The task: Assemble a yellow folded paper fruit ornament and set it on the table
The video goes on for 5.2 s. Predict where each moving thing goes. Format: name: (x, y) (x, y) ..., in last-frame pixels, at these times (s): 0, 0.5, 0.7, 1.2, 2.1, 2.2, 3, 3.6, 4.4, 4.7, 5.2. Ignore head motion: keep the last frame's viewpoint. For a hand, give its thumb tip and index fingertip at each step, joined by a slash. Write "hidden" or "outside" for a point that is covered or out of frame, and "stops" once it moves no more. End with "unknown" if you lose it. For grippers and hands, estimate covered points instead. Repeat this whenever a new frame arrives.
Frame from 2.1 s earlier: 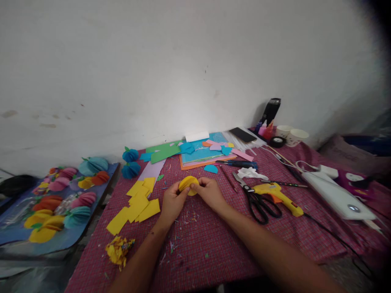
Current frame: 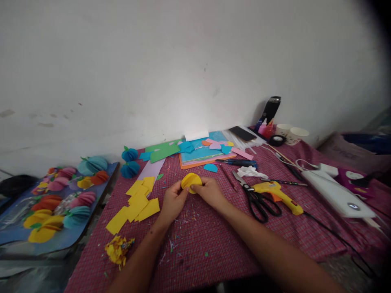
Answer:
right hand: (193, 186)/(192, 188) (196, 180)/(195, 180) (195, 181)/(194, 180) (195, 181)/(194, 183) (195, 181)/(194, 182) (195, 181)/(194, 182) (196, 181)/(196, 176) (193, 183)/(196, 187) (193, 181)/(195, 185) (193, 179)/(196, 184) (193, 184)/(199, 190)

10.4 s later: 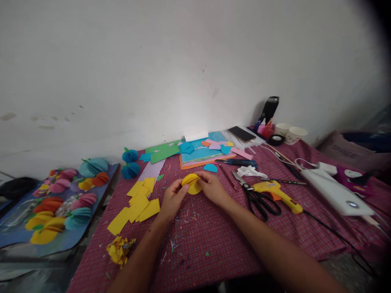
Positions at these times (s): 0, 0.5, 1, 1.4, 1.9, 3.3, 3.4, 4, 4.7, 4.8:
right hand: (197, 181)/(190, 177) (198, 180)/(196, 173) (199, 180)/(197, 183) (200, 180)/(196, 182) (195, 184)/(193, 185) (193, 183)/(193, 187) (192, 183)/(192, 188) (192, 182)/(198, 188) (192, 183)/(194, 188) (192, 183)/(194, 187)

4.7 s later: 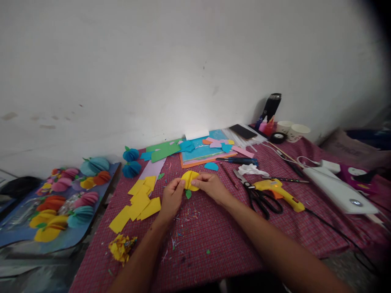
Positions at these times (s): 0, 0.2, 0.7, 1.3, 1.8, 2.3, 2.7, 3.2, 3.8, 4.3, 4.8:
left hand: (185, 181)/(188, 184) (185, 182)/(189, 184) (186, 182)/(189, 182) (184, 183)/(186, 181) (187, 185)/(189, 188) (187, 185)/(188, 187) (185, 184)/(183, 189) (186, 184)/(188, 184) (188, 186)/(186, 191) (190, 188)/(189, 190) (190, 189)/(189, 183)
right hand: (192, 182)/(195, 187) (192, 182)/(195, 186) (192, 182)/(196, 187) (197, 183)/(195, 181) (199, 182)/(195, 184) (197, 183)/(192, 186) (197, 184)/(191, 186) (200, 180)/(195, 179) (193, 184)/(192, 186) (193, 182)/(193, 188) (194, 180)/(193, 185)

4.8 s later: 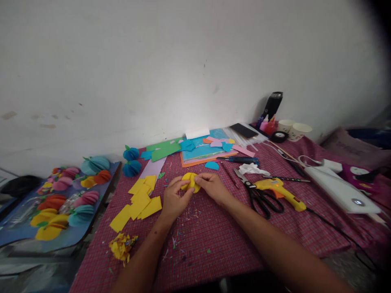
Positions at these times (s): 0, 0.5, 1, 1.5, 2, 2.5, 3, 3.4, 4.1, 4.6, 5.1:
left hand: (191, 188)/(190, 182) (190, 187)/(190, 183) (191, 188)/(191, 183) (192, 189)/(194, 183) (187, 184)/(185, 177) (189, 185)/(188, 179) (190, 186)/(189, 184) (190, 187)/(189, 180) (191, 189)/(191, 179) stops

